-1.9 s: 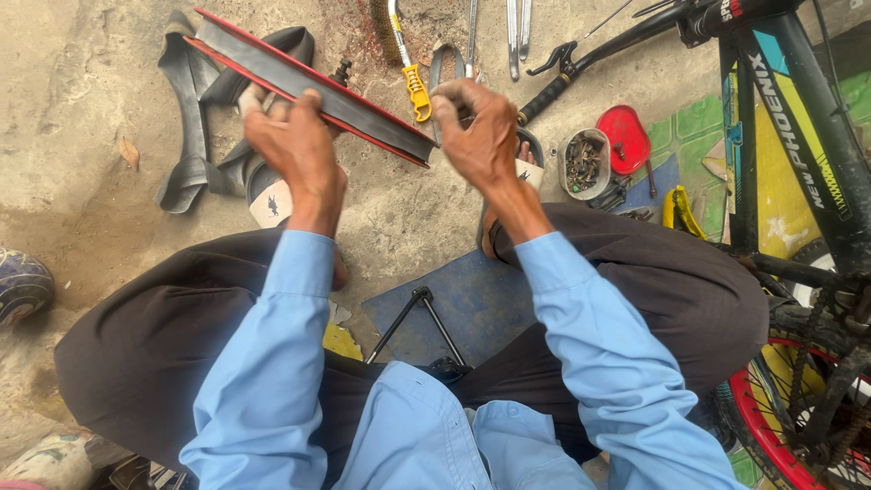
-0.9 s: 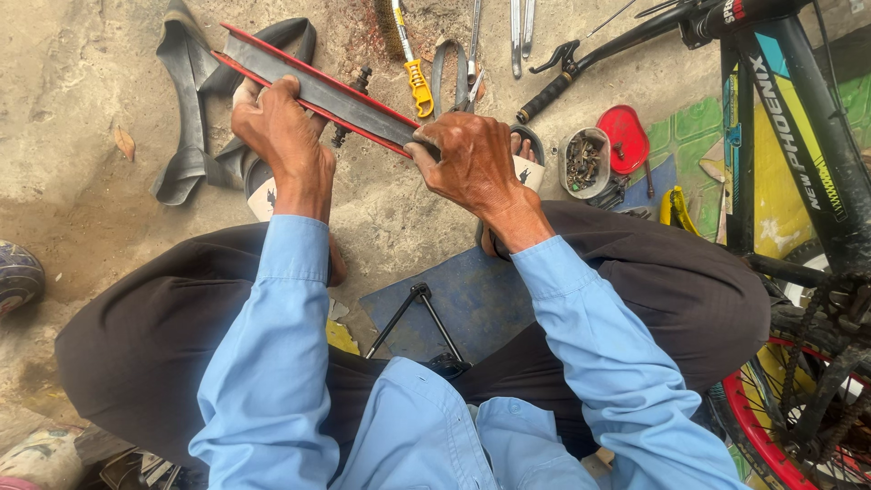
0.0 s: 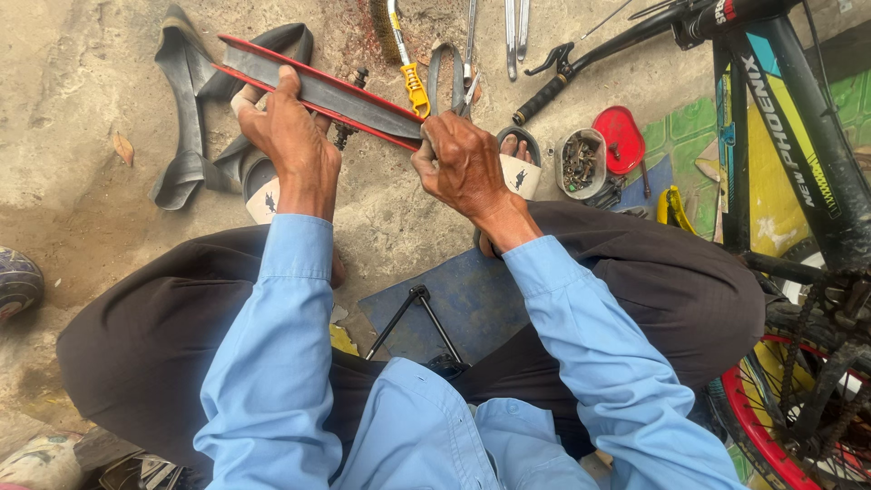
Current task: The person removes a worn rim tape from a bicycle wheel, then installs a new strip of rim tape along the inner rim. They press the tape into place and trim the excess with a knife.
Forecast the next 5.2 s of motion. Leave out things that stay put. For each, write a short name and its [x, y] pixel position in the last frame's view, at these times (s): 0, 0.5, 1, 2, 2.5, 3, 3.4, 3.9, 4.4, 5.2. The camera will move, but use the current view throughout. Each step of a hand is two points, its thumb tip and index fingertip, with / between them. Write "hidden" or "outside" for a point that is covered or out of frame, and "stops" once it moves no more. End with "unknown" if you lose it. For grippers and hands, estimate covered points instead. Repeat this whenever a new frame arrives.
red bicycle wheel with grey rim tape: [333, 98] [329, 109] [347, 102] [349, 96] [342, 93] [340, 95] [338, 95] [336, 97] [376, 96] [353, 85]
left hand: [285, 71]/[258, 71] [266, 67]/[244, 62] [332, 75]/[308, 61] [351, 89]/[344, 87] [351, 87]/[346, 94] [349, 85]/[344, 91] [342, 88]/[336, 96] [274, 71]/[280, 75] [392, 109]/[394, 107] [357, 85]/[361, 98]
right hand: [428, 142]/[433, 141] [441, 134]/[428, 128] [413, 142]/[406, 134] [416, 142]/[420, 132] [422, 130]/[427, 128] [426, 134]/[425, 128] [422, 125]/[429, 124] [426, 124]/[429, 126] [418, 111]/[413, 101] [406, 142]/[415, 131]

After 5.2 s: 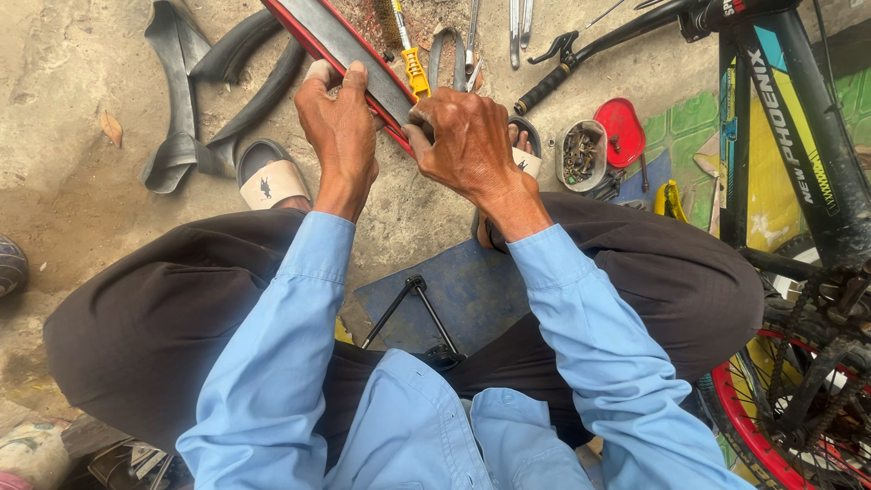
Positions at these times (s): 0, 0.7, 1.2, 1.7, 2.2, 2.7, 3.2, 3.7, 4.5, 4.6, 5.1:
red bicycle wheel with grey rim tape: [354, 65] [346, 65] [330, 68] [344, 90] [368, 95] [355, 84] [356, 93] [354, 76] [366, 83] [364, 84] [383, 96]
left hand: [358, 66]/[361, 80] [358, 63]/[364, 64] [305, 51]/[303, 86] [300, 41]/[308, 38] [389, 95]/[385, 92] [342, 59]/[342, 57] [380, 100]/[369, 94] [390, 95]/[384, 92] [409, 91]/[412, 107] [416, 92]/[415, 110] [415, 91]/[417, 98]
right hand: [408, 127]/[417, 115] [426, 126]/[432, 115] [447, 102]/[437, 108] [414, 122]/[408, 115] [410, 90]/[414, 99] [404, 113]/[430, 142] [406, 105]/[428, 140] [434, 107]/[442, 99] [435, 120]/[447, 121] [437, 118]/[448, 118] [439, 103]/[452, 110]

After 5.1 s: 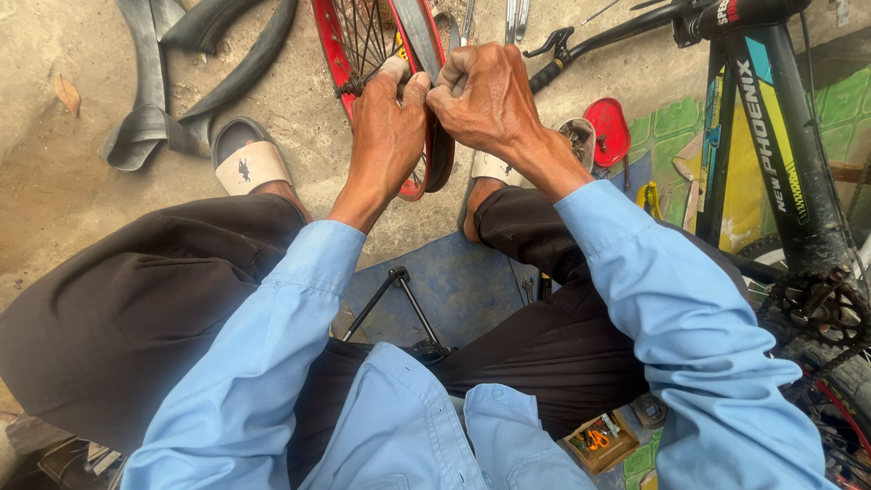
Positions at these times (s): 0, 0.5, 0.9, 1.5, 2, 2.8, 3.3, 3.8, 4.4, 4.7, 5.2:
red bicycle wheel with grey rim tape: [385, 75] [390, 74] [406, 62] [407, 67] [413, 64] [412, 75] [413, 81] [414, 79] [376, 49] [341, 30] [354, 43]
left hand: [421, 73]/[421, 80] [421, 74]/[425, 86] [422, 110]/[428, 74] [429, 107]/[429, 83] [416, 120]/[431, 82] [429, 124]/[429, 103] [433, 131]/[433, 106] [433, 132]/[436, 107] [353, 6]/outside outside [355, 55]/[349, 34]
right hand: [444, 88]/[456, 96] [440, 83]/[458, 94] [444, 78]/[462, 89] [440, 73]/[455, 85] [447, 65]/[460, 83] [472, 34]/[473, 23] [466, 47]/[476, 24] [472, 48]/[476, 34] [437, 64]/[437, 72] [429, 129]/[431, 114] [411, 139]/[413, 109]

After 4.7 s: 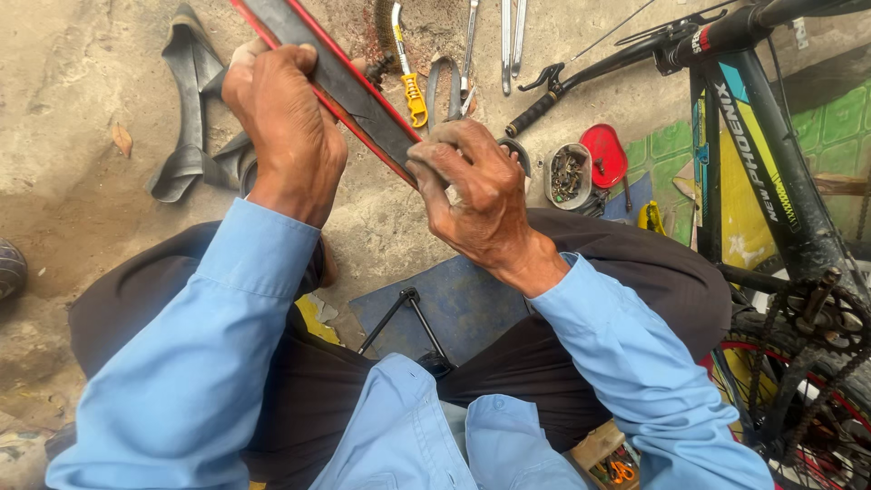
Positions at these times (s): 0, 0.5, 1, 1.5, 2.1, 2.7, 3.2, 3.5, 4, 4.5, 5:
red bicycle wheel with grey rim tape: [340, 84] [353, 93] [357, 93] [394, 118] [405, 122] [399, 126] [393, 128] [394, 129] [388, 123] stops
metal scissors: [461, 109] [461, 109] [461, 109] [461, 109] [461, 109] [461, 109] [461, 109] [461, 109] [461, 109] [454, 85] [471, 43]
left hand: [304, 54]/[294, 38] [354, 102]/[349, 85] [374, 111]/[362, 98] [400, 133]/[395, 117] [407, 128]/[404, 109] [387, 114]/[391, 111] [382, 116]/[391, 110] [404, 127]/[400, 106] [400, 138]/[393, 116] stops
right hand: [417, 162]/[417, 149] [404, 171]/[403, 146] [416, 178]/[420, 174] [452, 110]/[448, 111] [454, 104]/[449, 108] [424, 153]/[431, 144] [434, 144]/[435, 144] [489, 80]/[485, 87] [466, 120]/[469, 128] [441, 126]/[466, 123] [469, 84]/[481, 76]

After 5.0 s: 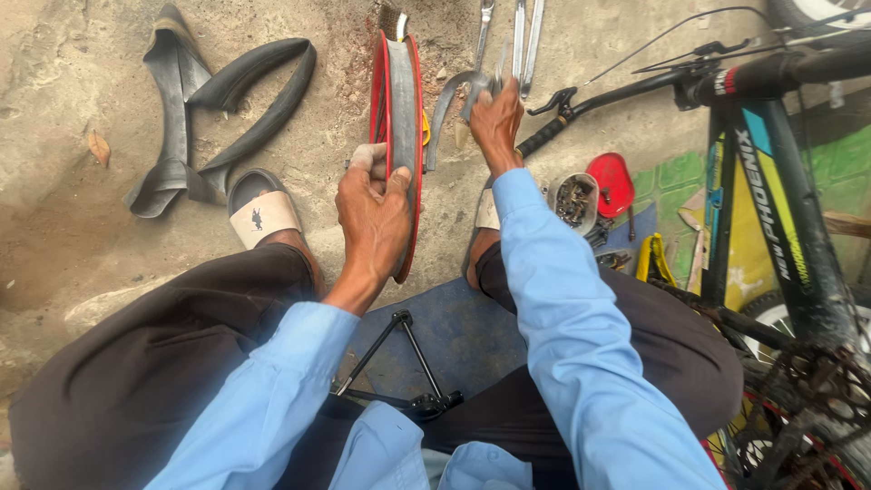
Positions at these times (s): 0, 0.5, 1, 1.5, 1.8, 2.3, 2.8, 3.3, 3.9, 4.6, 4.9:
red bicycle wheel with grey rim tape: [397, 152] [402, 166] [402, 168] [407, 167] [400, 167] [399, 168] [402, 169] [402, 167] [410, 167] [413, 162] [415, 161]
metal scissors: [495, 82] [456, 278] outside [339, 487] [324, 378] [373, 335] [412, 333] [409, 291] [443, 261] [463, 255] [468, 254]
left hand: [404, 170]/[398, 150] [409, 165]/[406, 149] [405, 172]/[414, 158] [429, 178]/[431, 160] [427, 180]/[425, 162] [425, 184]/[418, 162] [430, 182]/[422, 166] [430, 179]/[421, 161] [430, 193]/[427, 158] [427, 188]/[421, 157] [425, 180]/[422, 164]
right hand: [485, 95]/[498, 86] [491, 142]/[492, 127] [476, 199]/[472, 169] [482, 208]/[492, 203] [488, 209]/[483, 206] [482, 195]/[481, 178] [487, 195]/[485, 183] [450, 174]/[483, 170] [435, 173]/[483, 188] [432, 165]/[473, 177] [438, 169]/[464, 180]

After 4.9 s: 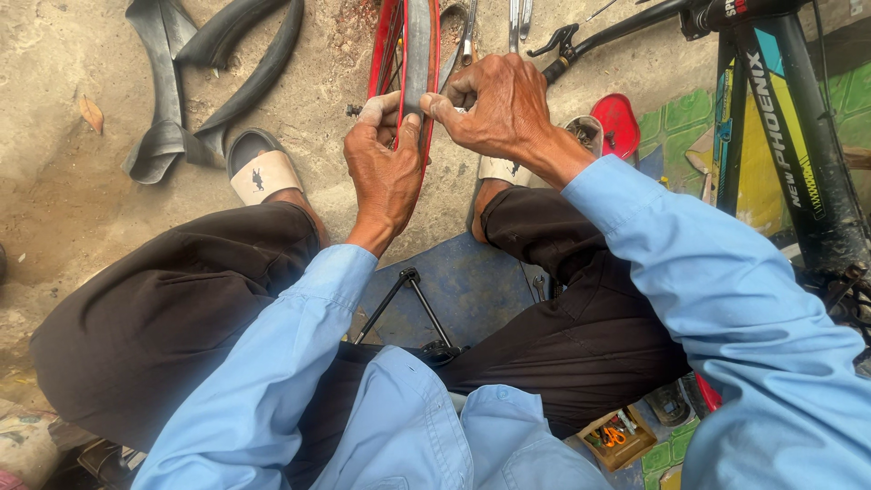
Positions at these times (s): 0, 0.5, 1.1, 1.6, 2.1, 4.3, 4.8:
red bicycle wheel with grey rim tape: [406, 95] [405, 94] [402, 94] [409, 82] [419, 85] [485, 52] [499, 41]
metal scissors: [457, 101] [454, 85] [452, 77] [461, 69] [476, 57] hidden hidden
left hand: [416, 114]/[413, 99] [418, 114]/[414, 104] [410, 119]/[408, 104] [415, 108]/[411, 91] [424, 110]/[420, 95] [459, 112]/[460, 88] [466, 110]/[467, 82]
right hand: [429, 104]/[456, 116] [443, 77]/[470, 99] [437, 69]/[463, 89] [445, 59]/[463, 83] [447, 44]/[464, 66] unknown

